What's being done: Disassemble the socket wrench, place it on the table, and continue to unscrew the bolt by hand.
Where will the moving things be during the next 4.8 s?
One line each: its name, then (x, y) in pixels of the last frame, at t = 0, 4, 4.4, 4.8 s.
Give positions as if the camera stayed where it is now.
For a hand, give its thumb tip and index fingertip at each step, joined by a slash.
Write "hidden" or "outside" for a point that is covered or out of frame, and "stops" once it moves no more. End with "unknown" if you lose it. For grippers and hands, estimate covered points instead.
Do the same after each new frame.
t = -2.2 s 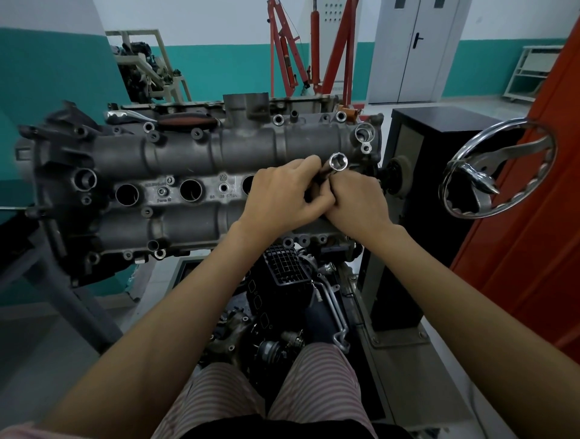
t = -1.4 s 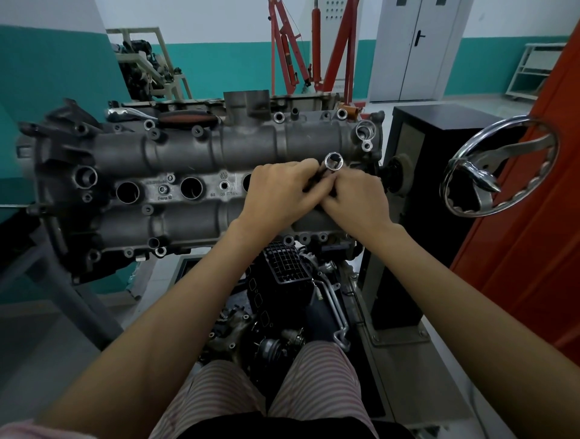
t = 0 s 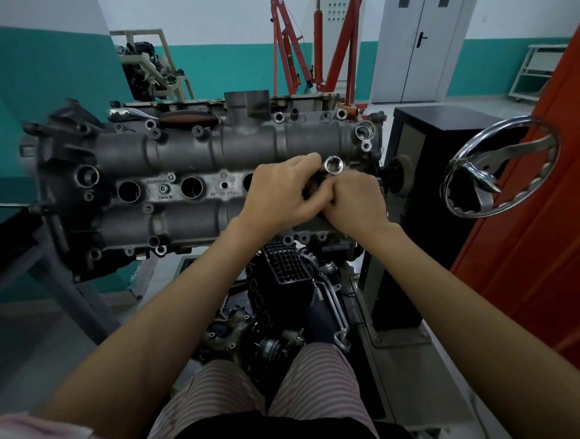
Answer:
left hand: (330, 171)/(309, 179) (316, 187)/(322, 169) (323, 176)/(316, 168) (328, 174)/(305, 175)
right hand: (315, 184)/(325, 193) (378, 126)/(338, 119) (317, 190)/(329, 179) (313, 185)/(321, 186)

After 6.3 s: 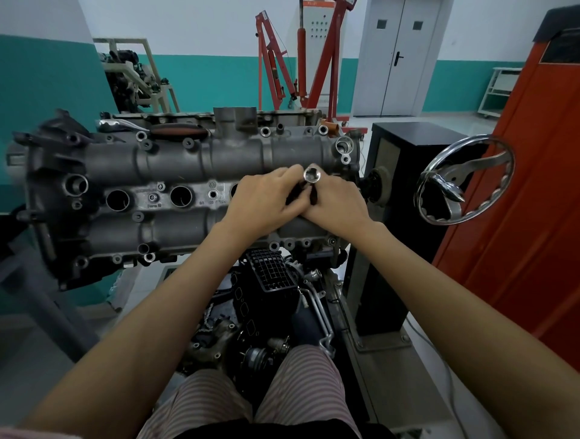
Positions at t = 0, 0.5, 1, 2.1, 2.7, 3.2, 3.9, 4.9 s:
left hand: (309, 184)/(292, 186) (312, 182)/(289, 189) (309, 187)/(287, 195) (309, 190)/(293, 185) (306, 185)/(287, 196) (310, 183)/(289, 193) (310, 186)/(292, 188) (306, 184)/(285, 199)

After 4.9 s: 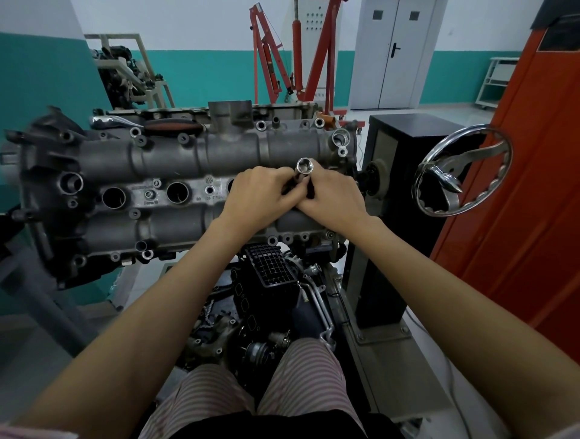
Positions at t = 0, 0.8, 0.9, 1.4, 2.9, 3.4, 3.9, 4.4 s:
left hand: (304, 178)/(282, 194) (306, 181)/(288, 181) (305, 179)/(288, 188) (303, 180)/(289, 189) (305, 180)/(288, 188) (308, 180)/(287, 186) (306, 176)/(289, 190) (305, 179)/(289, 181)

